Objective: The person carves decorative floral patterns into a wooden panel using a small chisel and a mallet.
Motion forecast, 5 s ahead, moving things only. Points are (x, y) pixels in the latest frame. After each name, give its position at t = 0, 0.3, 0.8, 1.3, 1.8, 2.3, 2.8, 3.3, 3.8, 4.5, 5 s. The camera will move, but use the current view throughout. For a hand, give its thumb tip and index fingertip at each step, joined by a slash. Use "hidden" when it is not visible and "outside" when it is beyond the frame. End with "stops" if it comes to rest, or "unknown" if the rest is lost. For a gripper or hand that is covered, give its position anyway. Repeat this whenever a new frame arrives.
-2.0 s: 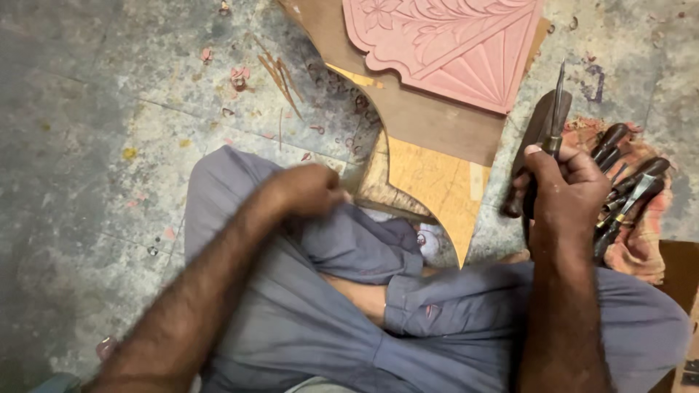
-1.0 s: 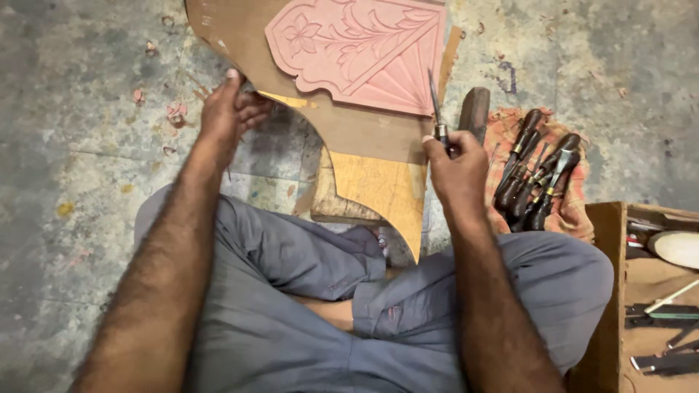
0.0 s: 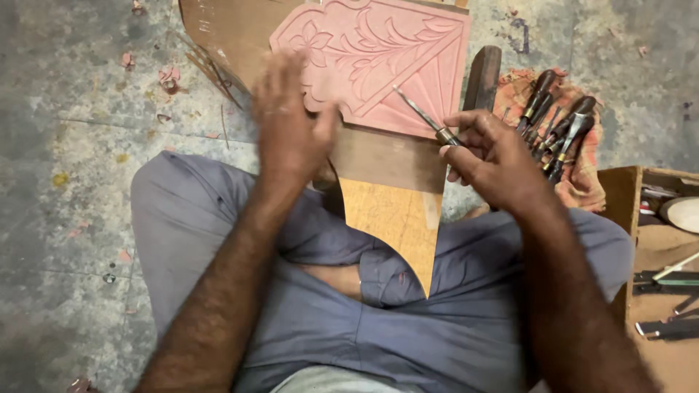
small chisel with black handle: (444, 135) (432, 133) (429, 142) (437, 135) (482, 108) (494, 112) (492, 117) (484, 129) (434, 186) (432, 190) (432, 192)
pink carved floral panel: (377, 62) (362, 42) (353, 29) (360, 34) (366, 52) (369, 59) (381, 67) (381, 67) (370, 66) (373, 69) (367, 74)
left hand: (340, 108)/(298, 47) (394, 124)/(346, 41) (386, 116)/(343, 49) (386, 120)/(337, 46) (381, 137)/(391, 107) (448, 160)/(414, 92) (387, 199)/(380, 176) (158, 184)/(135, 214) (392, 138)/(383, 94) (422, 161)/(396, 65) (424, 163)/(393, 71)
right hand: (447, 150)/(446, 129) (441, 139)/(427, 126) (442, 138)/(421, 135) (448, 129)/(426, 125) (496, 105)/(479, 93) (507, 108)/(491, 96) (505, 114)/(491, 103) (485, 142)/(485, 120) (431, 202)/(442, 181) (428, 208)/(439, 188) (431, 210)/(439, 189)

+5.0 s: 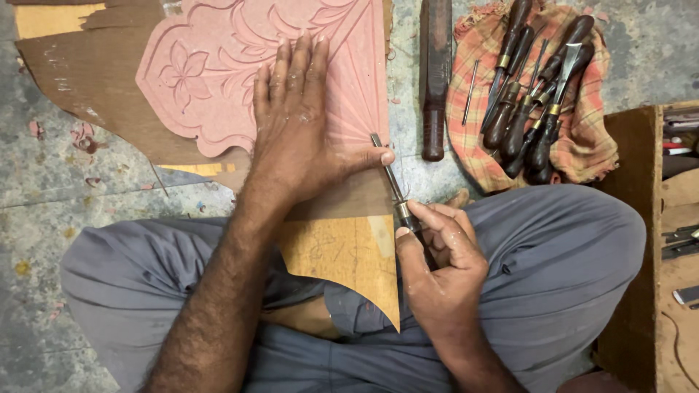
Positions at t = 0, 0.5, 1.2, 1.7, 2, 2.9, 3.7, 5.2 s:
small chisel with black handle: (401, 207) (403, 203) (406, 203) (409, 200) (399, 186) (425, 166) (403, 176) (403, 181)
pink carved floral panel: (269, 72) (274, 70) (275, 68) (276, 66) (273, 63) (263, 56) (263, 56) (268, 55)
left hand: (390, 163)/(318, 40) (388, 158)/(317, 43) (390, 156)/(320, 42) (387, 155)/(318, 41) (383, 141)/(319, 38) (266, 135)/(231, 100) (378, 375)/(351, 364) (391, 141)/outside
right hand: (403, 232)/(409, 203) (403, 229)/(409, 200) (406, 225)/(413, 196) (413, 224)/(418, 195) (401, 207)/(406, 182) (424, 187)/(434, 159) (407, 197)/(414, 170) (408, 203)/(413, 180)

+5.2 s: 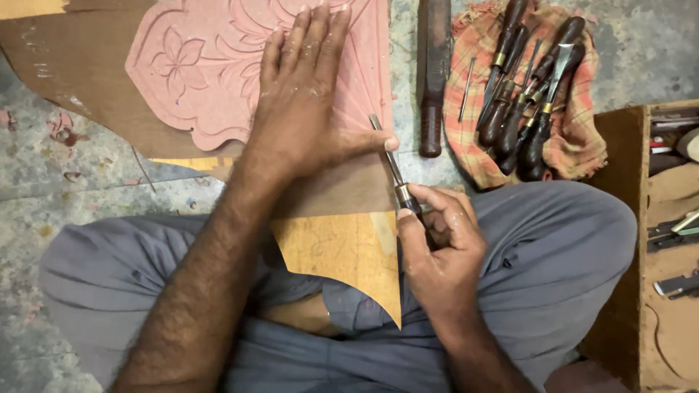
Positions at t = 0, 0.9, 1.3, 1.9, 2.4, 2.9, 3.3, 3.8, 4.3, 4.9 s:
small chisel with black handle: (402, 192) (393, 175) (394, 194) (388, 175) (420, 158) (402, 197) (401, 192) (394, 172) (396, 179) (396, 162)
left hand: (388, 152)/(337, 10) (382, 129)/(332, 7) (384, 147)/(331, 6) (377, 120)/(335, 11) (372, 120)/outside (388, 153)/(336, 10) (388, 146)/(338, 9) (379, 120)/(334, 9) (381, 127)/(334, 7) (382, 131)/(330, 11)
right hand: (407, 214)/(412, 191) (396, 195)/(401, 172) (397, 215)/(401, 192) (390, 195)/(395, 169) (418, 178)/(429, 152) (406, 217)/(410, 194) (406, 211)/(410, 187) (397, 190)/(401, 167) (398, 199)/(402, 172) (400, 181)/(403, 156)

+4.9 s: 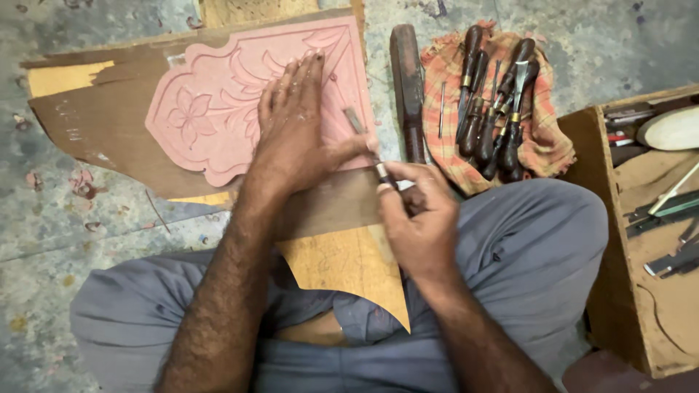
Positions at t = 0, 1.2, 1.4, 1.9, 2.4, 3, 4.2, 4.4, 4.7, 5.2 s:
small chisel with black handle: (382, 171) (377, 165) (374, 159) (405, 165) (409, 166) (402, 156) (372, 174) (367, 164) (367, 165) (356, 142)
pink carved floral panel: (264, 104) (267, 97) (266, 98) (256, 111) (256, 111) (256, 111) (255, 93) stops
left hand: (368, 148)/(313, 55) (366, 127)/(312, 34) (365, 118)/(314, 29) (58, 306)/(11, 301) outside/(369, 363) (432, 290)/(454, 258) (355, 139)/(295, 31) (354, 130)/(294, 30) (355, 128)/(294, 33) (347, 108)/(295, 30)
right hand: (388, 187)/(387, 166) (382, 180)/(382, 158) (379, 175)/(381, 152) (409, 182)/(415, 158) (414, 177)/(417, 159) (408, 171)/(413, 153) (376, 196)/(379, 175) (370, 188)/(374, 166) (371, 190)/(374, 167) (358, 163)/(363, 141)

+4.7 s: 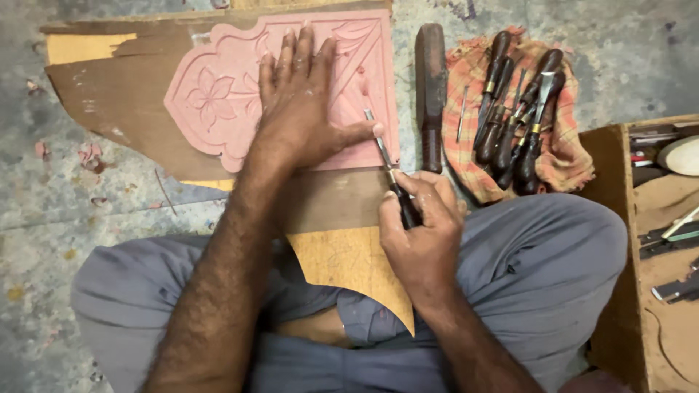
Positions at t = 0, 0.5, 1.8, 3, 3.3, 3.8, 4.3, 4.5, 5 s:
small chisel with black handle: (391, 175) (382, 150) (387, 149) (387, 137) (387, 165) (375, 167) (379, 164) (377, 155) (379, 155)
left hand: (378, 137)/(326, 39) (372, 116)/(327, 35) (374, 116)/(327, 31) (375, 117)/(324, 29) (334, 49)/(310, 32) (374, 132)/(323, 24) (373, 132)/(326, 28) (373, 122)/(327, 24) (367, 119)/(323, 21)
right hand: (393, 199)/(398, 177) (382, 172)/(390, 150) (388, 170)/(394, 145) (391, 155)/(397, 133) (390, 185)/(395, 163) (377, 190)/(383, 167) (383, 185)/(386, 162) (378, 176)/(384, 152) (381, 177)/(386, 154)

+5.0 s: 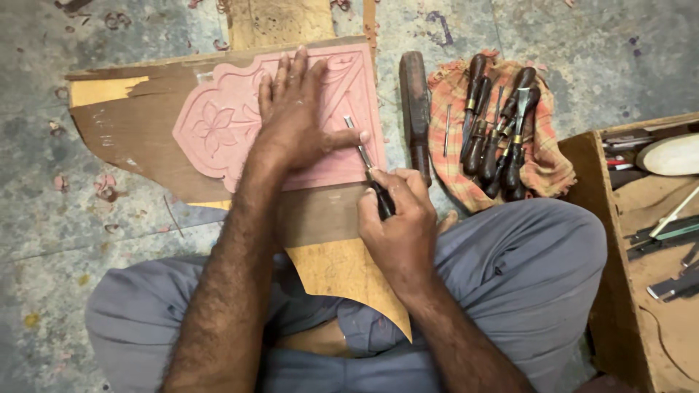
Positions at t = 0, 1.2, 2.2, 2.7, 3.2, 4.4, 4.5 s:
small chisel with black handle: (369, 171) (390, 157) (377, 185) (377, 183) (374, 172) stops
left hand: (359, 141)/(317, 60) (349, 122)/(309, 57) (367, 157)/(320, 71) (369, 155)/(324, 73) (366, 145)/(323, 73) (334, 85)/(320, 75) (353, 111)/(321, 72)
right hand: (372, 191)/(376, 170) (393, 175)/(398, 152) (382, 200)/(383, 179) (382, 199)/(385, 176) (380, 188)/(382, 167) stops

